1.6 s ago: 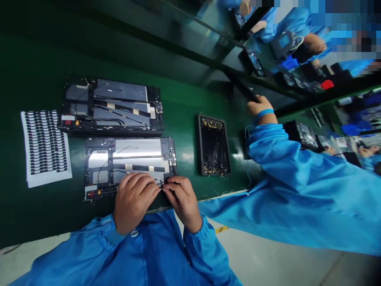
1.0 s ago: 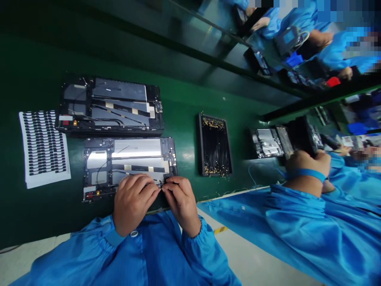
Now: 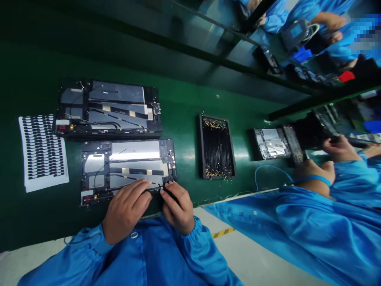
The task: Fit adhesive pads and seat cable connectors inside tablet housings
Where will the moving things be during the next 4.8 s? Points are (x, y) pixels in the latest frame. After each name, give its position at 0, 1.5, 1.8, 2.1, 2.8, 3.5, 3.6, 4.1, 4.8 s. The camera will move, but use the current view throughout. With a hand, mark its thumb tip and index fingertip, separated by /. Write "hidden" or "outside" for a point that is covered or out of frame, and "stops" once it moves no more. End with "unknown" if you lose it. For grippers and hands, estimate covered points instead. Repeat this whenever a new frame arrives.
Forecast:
open tablet housing with silver battery: (128, 171) (128, 170) (128, 178) (108, 147) (99, 111) (104, 108) stops
left hand: (148, 197)/(151, 196) (119, 203)/(112, 188) (94, 211)/(90, 191) (60, 188)/(35, 160) (56, 138)/(31, 107) (67, 139)/(34, 111) (67, 139)/(36, 111) (68, 141)/(37, 118) (70, 139)/(36, 118)
right hand: (167, 202)/(161, 191) (162, 199)/(159, 189) (163, 200)/(161, 186) (155, 179)/(158, 162) (144, 140)/(155, 121) (143, 138)/(155, 119) (142, 137)/(155, 117) (141, 132)/(150, 117) (146, 134)/(150, 119)

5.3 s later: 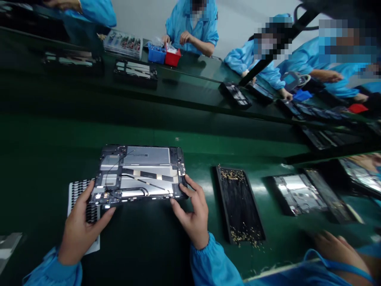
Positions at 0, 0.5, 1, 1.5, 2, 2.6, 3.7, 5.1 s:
left hand: (112, 205)/(93, 180) (123, 209)/(86, 181) (130, 202)/(91, 178) (133, 203)/(91, 178) (127, 205)/(122, 191) (132, 203)/(134, 205) (128, 208)/(134, 207) (131, 206)/(118, 187)

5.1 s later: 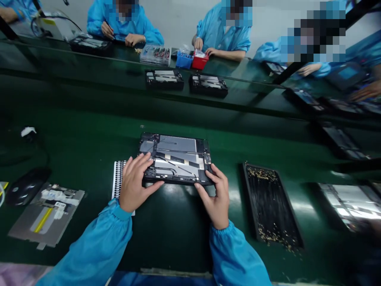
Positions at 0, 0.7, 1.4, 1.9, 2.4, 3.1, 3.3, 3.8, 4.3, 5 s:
open tablet housing with silver battery: (174, 159) (174, 154) (173, 156) (169, 153) (168, 152) (168, 153) (167, 152) (170, 149) (167, 151) (164, 163)
left hand: (161, 180)/(154, 161) (164, 177)/(152, 158) (156, 177)/(152, 157) (160, 176)/(153, 155) (161, 176)/(155, 154) (161, 175)/(155, 154) (155, 174)/(152, 155) (137, 164)/(134, 148) stops
right hand: (197, 183)/(205, 172) (197, 184)/(205, 173) (198, 184)/(206, 173) (201, 183)/(207, 171) (201, 181)/(207, 171) (200, 180)/(207, 171) (207, 180)/(207, 170) (211, 177)/(213, 162) (203, 187)/(202, 179) (195, 178)/(202, 177)

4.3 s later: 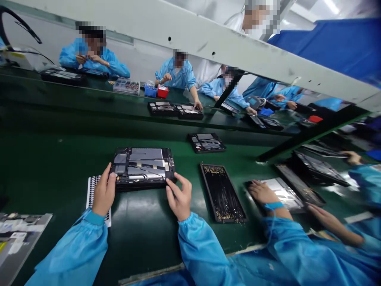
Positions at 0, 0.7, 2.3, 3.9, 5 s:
open tablet housing with silver battery: (207, 142) (207, 142) (207, 142) (171, 140) (162, 231)
right hand: (170, 186)/(167, 179) (163, 180)/(168, 178) (169, 183)/(173, 174) (188, 139)/(190, 140) (197, 239)/(195, 223)

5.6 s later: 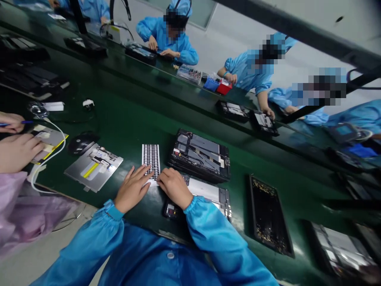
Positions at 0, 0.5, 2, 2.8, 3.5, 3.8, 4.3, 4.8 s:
left hand: (149, 183)/(155, 172) (151, 182)/(157, 171) (189, 217)/(192, 220) (193, 218)/(193, 219) (191, 217)/(192, 215) (186, 214)/(190, 215) (172, 200)/(176, 199) (154, 183)/(158, 169)
right hand: (157, 180)/(158, 181) (160, 174)/(160, 176) (195, 223)/(192, 219) (200, 224)/(198, 220) (201, 236)/(201, 226) (198, 233)/(198, 221) (195, 235)/(193, 222) (159, 178)/(160, 179)

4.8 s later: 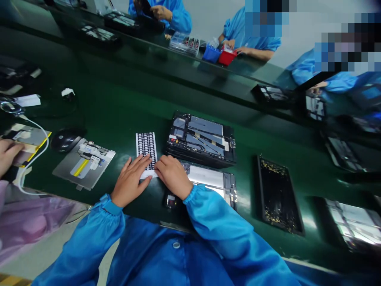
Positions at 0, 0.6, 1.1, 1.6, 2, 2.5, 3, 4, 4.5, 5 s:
left hand: (150, 176)/(153, 160) (154, 173)/(158, 162) (220, 213)/(218, 215) (221, 212)/(220, 215) (222, 213)/(222, 216) (225, 212)/(223, 214) (224, 211)/(222, 211) (195, 203)/(200, 200) (196, 205)/(202, 204) (218, 221)/(227, 216)
right hand: (155, 170)/(157, 171) (239, 205)/(234, 205) (229, 219)/(224, 215) (228, 219)/(221, 212) (233, 220)/(231, 217) (233, 218)/(229, 215) (231, 228)/(232, 215) (228, 227)/(228, 214) (232, 228)/(235, 215) (232, 229)/(236, 217)

